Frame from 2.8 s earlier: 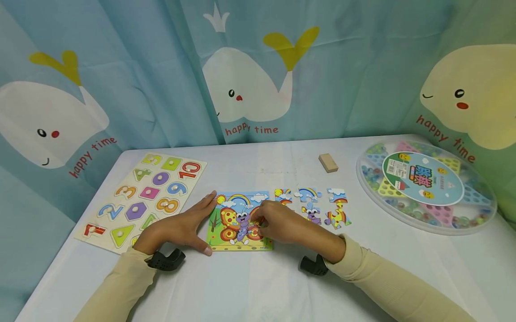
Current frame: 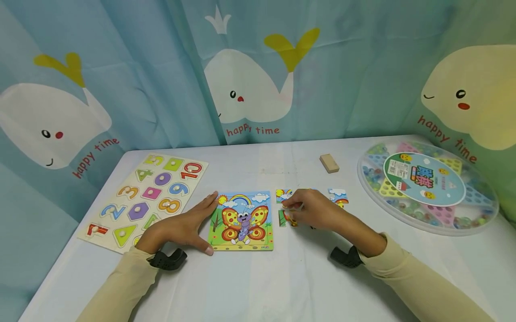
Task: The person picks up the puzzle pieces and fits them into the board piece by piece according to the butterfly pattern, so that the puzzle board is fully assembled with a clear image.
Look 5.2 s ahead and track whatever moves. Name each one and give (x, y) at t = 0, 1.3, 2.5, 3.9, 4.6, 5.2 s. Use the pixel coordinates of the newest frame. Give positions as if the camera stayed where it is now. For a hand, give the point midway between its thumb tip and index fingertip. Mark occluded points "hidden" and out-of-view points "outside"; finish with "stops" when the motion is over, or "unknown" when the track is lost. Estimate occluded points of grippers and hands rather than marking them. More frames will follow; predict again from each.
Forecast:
green tree puzzle piece: (287, 217) (285, 220) (283, 219) (259, 214) (231, 216) (223, 216)
right hand: (297, 210) (294, 218) (292, 215) (263, 209) (248, 211) (235, 212)

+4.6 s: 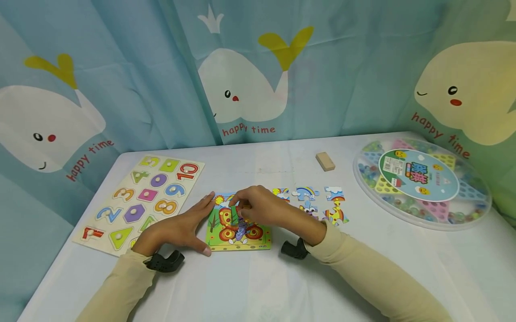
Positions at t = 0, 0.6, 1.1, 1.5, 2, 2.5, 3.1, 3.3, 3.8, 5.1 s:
green tree puzzle piece: (228, 216) (220, 217) stops
right hand: (245, 210) (232, 212) (227, 214) (225, 214) (225, 214) (228, 213) (231, 214) (232, 216) (233, 215) (261, 198)

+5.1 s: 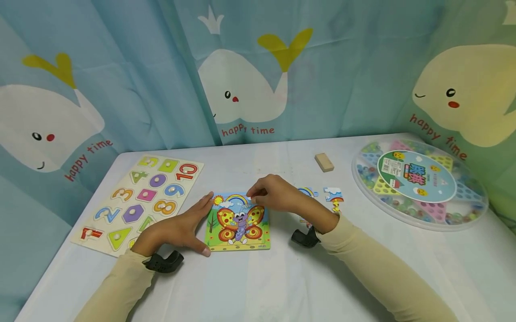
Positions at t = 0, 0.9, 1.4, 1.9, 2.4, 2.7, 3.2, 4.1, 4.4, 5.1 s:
purple butterfly face puzzle piece: (309, 216) (309, 216) (309, 216) (309, 216) (309, 216) (306, 217) (305, 219) (305, 219) (304, 217) (294, 215)
right hand: (260, 199) (283, 201) (297, 200) (311, 202) (316, 205) (312, 207) (314, 212) (314, 212) (312, 210) (303, 208)

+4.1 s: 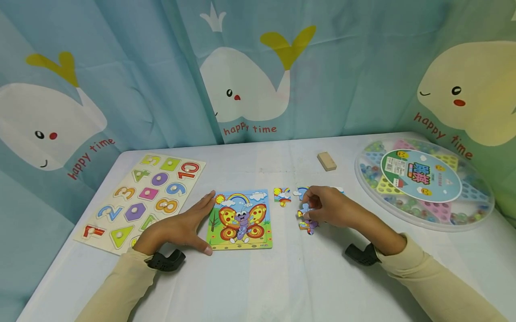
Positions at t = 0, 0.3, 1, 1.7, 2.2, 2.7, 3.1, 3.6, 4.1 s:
purple butterfly face puzzle piece: (307, 218) (306, 217) (296, 214) (283, 209) (273, 205) (260, 208) (253, 210) (245, 211) (238, 216)
right hand: (317, 212) (315, 209) (305, 207) (293, 201) (282, 198) (269, 200) (260, 200) (251, 203) (245, 206)

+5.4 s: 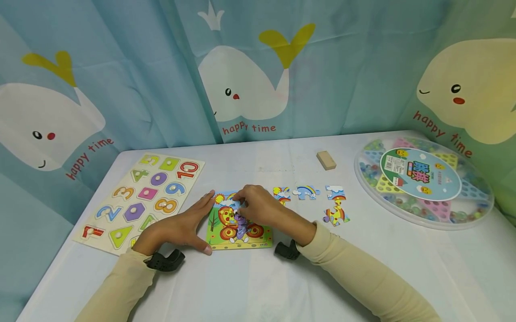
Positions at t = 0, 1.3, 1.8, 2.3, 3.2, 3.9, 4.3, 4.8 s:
right hand: (245, 206) (244, 210) (245, 211) (245, 214) (245, 210) (261, 203) (274, 200) (289, 198)

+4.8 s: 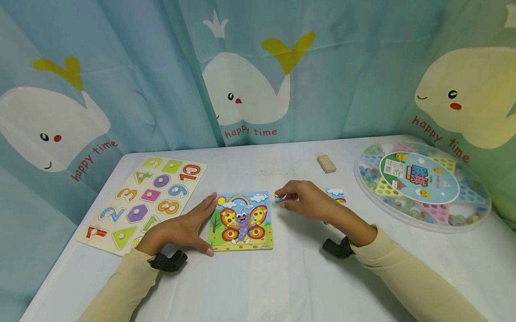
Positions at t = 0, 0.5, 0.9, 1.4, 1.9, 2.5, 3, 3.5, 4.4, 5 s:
yellow butterfly wing puzzle piece: (336, 216) (336, 216) (336, 216) (336, 216) (334, 215) (334, 215) (334, 217) (336, 218) (329, 219) (311, 216)
right hand: (290, 200) (308, 201) (322, 203) (340, 205) (343, 213) (345, 213) (344, 218) (346, 219) (339, 217) (321, 215)

